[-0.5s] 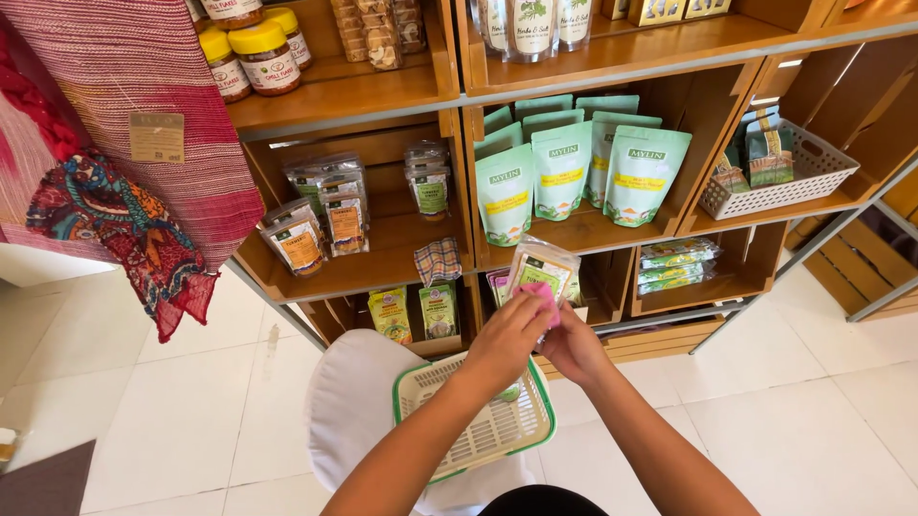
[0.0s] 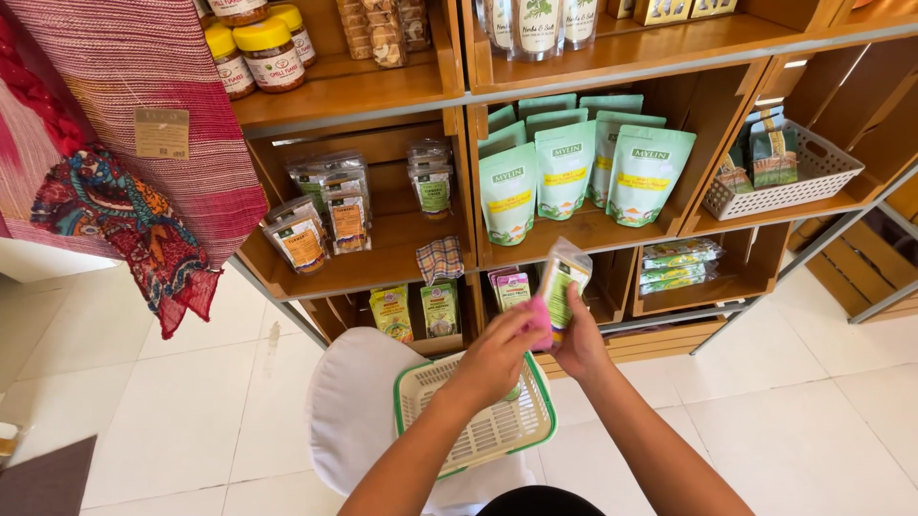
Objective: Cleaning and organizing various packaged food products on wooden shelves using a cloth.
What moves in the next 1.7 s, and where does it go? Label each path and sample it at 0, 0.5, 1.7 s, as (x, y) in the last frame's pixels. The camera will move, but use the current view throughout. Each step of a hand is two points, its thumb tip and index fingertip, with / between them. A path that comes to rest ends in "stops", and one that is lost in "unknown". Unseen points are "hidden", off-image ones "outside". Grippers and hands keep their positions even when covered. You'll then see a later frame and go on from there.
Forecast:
clear spice packet with green label: (562, 287) (564, 305) (562, 289)
pink cloth: (538, 322) (567, 340) (519, 336)
left hand: (522, 348)/(546, 332) (540, 355)/(564, 341) (516, 338)/(510, 316)

